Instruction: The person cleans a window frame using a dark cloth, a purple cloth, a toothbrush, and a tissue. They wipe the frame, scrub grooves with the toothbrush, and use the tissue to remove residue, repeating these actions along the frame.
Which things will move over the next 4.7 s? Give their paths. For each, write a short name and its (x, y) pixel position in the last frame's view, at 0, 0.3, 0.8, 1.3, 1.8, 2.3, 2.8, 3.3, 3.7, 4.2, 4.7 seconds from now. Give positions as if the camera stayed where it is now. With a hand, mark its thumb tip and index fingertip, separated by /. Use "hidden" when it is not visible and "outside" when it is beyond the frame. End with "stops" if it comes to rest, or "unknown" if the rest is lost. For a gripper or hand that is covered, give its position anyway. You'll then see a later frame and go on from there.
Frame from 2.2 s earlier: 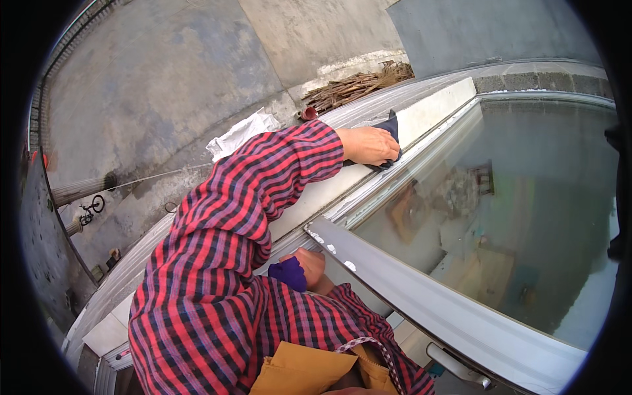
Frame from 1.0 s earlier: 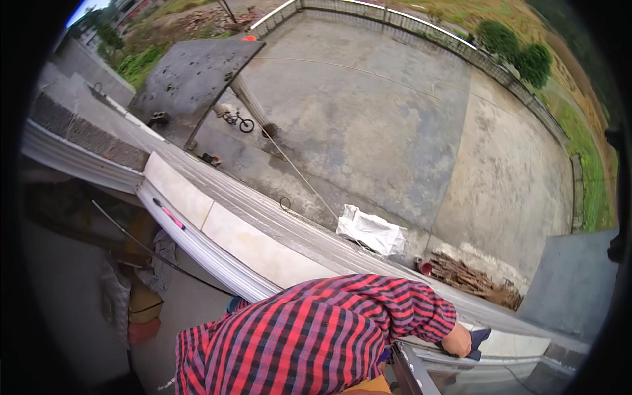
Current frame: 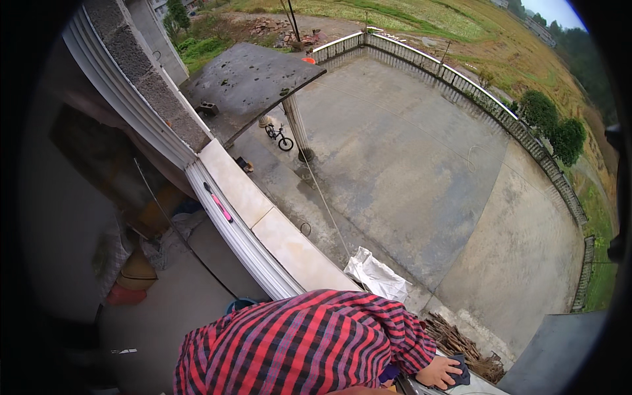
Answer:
dark grey cloth: (458, 370) (440, 347) (363, 285) (264, 214) (227, 170) (225, 175) (237, 187) (228, 175) (297, 238) (410, 351) (397, 347)
purple cloth: (390, 373) (387, 370) (383, 369) (387, 377) (397, 379) (402, 385) (399, 380) (395, 381) (382, 381) outside outside
left hand: (435, 386)/(446, 388) (410, 364)/(429, 366) (344, 304)/(371, 298) (261, 215)/(281, 198) (229, 161)/(224, 143) (235, 170)/(217, 161) (251, 182)/(231, 169) (242, 170)/(227, 157) (307, 266)/(306, 236) (387, 367)/(404, 364) (380, 363)/(399, 365)
right hand: (384, 349)/(394, 348) (374, 363)/(386, 363) (373, 366)/(382, 365) (379, 374)/(384, 372) (385, 375)/(397, 375) (391, 381)/(404, 382) (385, 376)/(398, 374) (385, 376)/(393, 374) (371, 376)/(380, 375) outside outside

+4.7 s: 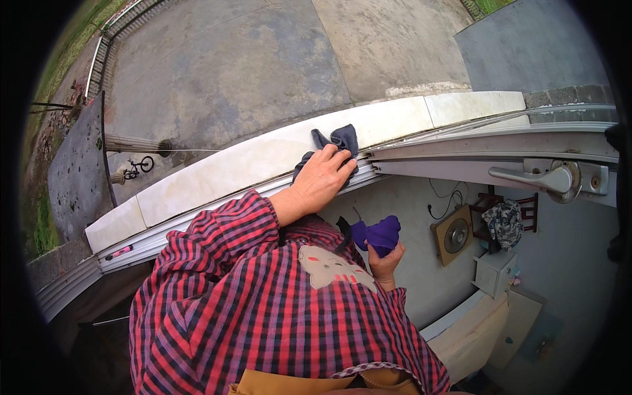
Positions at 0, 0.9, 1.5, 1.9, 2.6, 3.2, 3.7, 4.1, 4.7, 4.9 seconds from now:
dark grey cloth: (332, 150) (339, 156) (238, 195) (285, 183) (142, 238) (322, 173) stops
purple cloth: (379, 235) (374, 225) (369, 219) (385, 222) (354, 210) (389, 239) (399, 234) (396, 227) stops
left hand: (340, 177)/(356, 160) (364, 180)/(364, 174) (255, 215)/(261, 200) (322, 186)/(334, 153) (153, 241)/(153, 218) (349, 204)/(354, 178) (352, 190)/(357, 170) (355, 193)/(364, 171) (356, 195)/(360, 184) (347, 180)/(353, 167)
right hand: (365, 243)/(377, 229) (360, 234)/(376, 215) (356, 230)/(368, 209) (372, 231)/(377, 220) (342, 223)/(343, 210) (375, 249)/(385, 234) (390, 243)/(398, 229) (386, 237)/(398, 219) (380, 239)/(394, 222) (381, 239)/(394, 221)

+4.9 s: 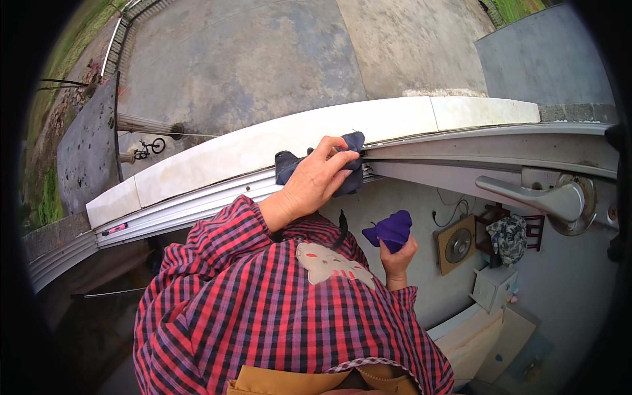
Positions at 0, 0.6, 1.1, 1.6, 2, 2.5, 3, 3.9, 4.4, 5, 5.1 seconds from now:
dark grey cloth: (322, 163) (330, 160) (326, 160) (330, 154) (302, 157) (334, 160) (335, 158) (228, 188) (339, 167) (158, 234) (144, 200)
purple cloth: (391, 230) (392, 233) (395, 235) (386, 233) (388, 239) (385, 232) (385, 230) (383, 226) (384, 233) (372, 215) (376, 218)
left hand: (345, 175)/(351, 163) (344, 183)/(349, 160) (352, 188)/(351, 161) (354, 183)/(355, 151) (317, 179)/(317, 159) (347, 170)/(351, 152) (337, 181)/(342, 162) (223, 184)/(227, 176) (343, 173)/(335, 165) (145, 222)/(143, 223) (149, 199)/(147, 196)
right hand: (377, 239)/(392, 222) (379, 239)/(392, 224) (379, 242)/(392, 229) (373, 241)/(388, 224) (375, 245)/(392, 228) (376, 237)/(387, 226) (374, 237)/(388, 221) (372, 231)/(382, 217) (373, 241)/(383, 224) (363, 227)/(377, 205) (367, 229)/(381, 208)

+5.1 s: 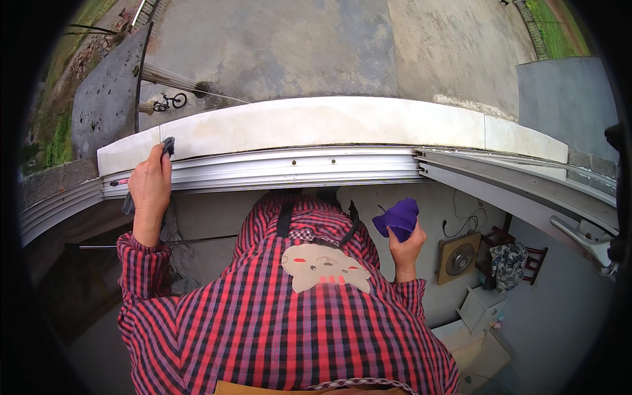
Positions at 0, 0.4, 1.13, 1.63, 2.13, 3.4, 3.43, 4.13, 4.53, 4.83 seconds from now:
dark grey cloth: (161, 156) (358, 156) (283, 174) (139, 182) (338, 148) (340, 156) (335, 155) (225, 179) (196, 176) (215, 171)
purple cloth: (398, 218) (400, 238) (399, 228) (397, 229) (400, 239) (409, 237) (409, 239) (400, 223) (442, 192) (422, 141)
left hand: (167, 156)/(165, 152) (376, 192)/(383, 175) (306, 196)/(311, 164) (141, 174)/(135, 163) (377, 170)/(382, 158) (357, 147)/(353, 139) (351, 146)/(348, 138) (219, 178)/(220, 169) (189, 171)/(186, 168) (180, 165)/(174, 163)
right hand: (386, 227)/(405, 209) (388, 244)/(407, 228) (385, 235)/(402, 220) (386, 235)/(399, 221) (386, 245)/(405, 230) (395, 235)/(412, 227) (396, 237)/(411, 229) (387, 224)/(403, 214) (425, 195)/(452, 172) (426, 145)/(429, 112)

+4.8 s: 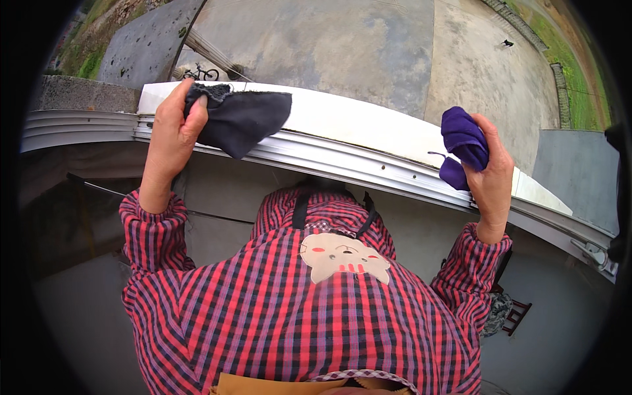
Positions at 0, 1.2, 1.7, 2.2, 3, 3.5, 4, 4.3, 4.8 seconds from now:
dark grey cloth: (239, 117) (392, 169) (446, 202) (461, 210) (432, 201) (466, 215) (388, 181) (346, 164) (312, 133)
purple cloth: (462, 144) (465, 177) stops
left hand: (205, 96)/(199, 94) (352, 123)/(359, 127) (397, 187)/(376, 184) (405, 208)/(387, 204) (372, 209)/(357, 204) (416, 227)/(401, 220) (348, 155)/(331, 158) (300, 136)/(282, 133) (311, 139)/(296, 119)
right hand: (463, 151)/(475, 117) (399, 214)/(406, 205) (448, 228)/(455, 216) (456, 230)/(465, 218) (431, 218)/(438, 208) (467, 228)/(474, 217) (380, 212)/(385, 201) (374, 213)/(376, 201) (260, 137)/(255, 128)

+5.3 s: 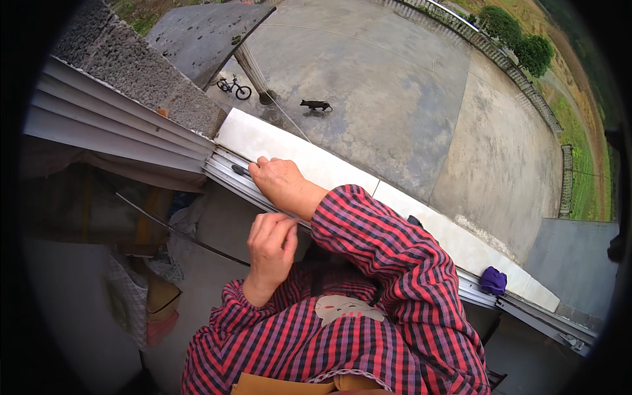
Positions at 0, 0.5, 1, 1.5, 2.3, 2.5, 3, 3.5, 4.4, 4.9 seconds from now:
dark grey cloth: (415, 221) (415, 221) (415, 221) (415, 221) (412, 260) (412, 260) (412, 260) (413, 262) (419, 265) (418, 267)
pink and black toothbrush: (247, 173) (243, 174) (239, 175) (389, 232) (483, 335) (484, 323) (483, 317) (483, 320) (435, 307) (459, 312)
left hand: (293, 227)/(292, 215) (243, 183)/(238, 170) (229, 179)/(227, 170) (358, 222)/(360, 211) (408, 247)/(423, 237) (408, 245)/(422, 236) (409, 245)/(422, 236) (410, 247)/(423, 237) (399, 267)/(423, 252) (396, 271)/(415, 259)
right hand: (263, 180)/(261, 173) (264, 196)/(260, 184) (252, 195)/(251, 184) (381, 248)/(382, 234) (491, 324)/(485, 323) (494, 315)/(487, 314) (490, 309)/(485, 307) (489, 312)/(484, 310) (442, 296)/(435, 295) (464, 299)/(461, 298)

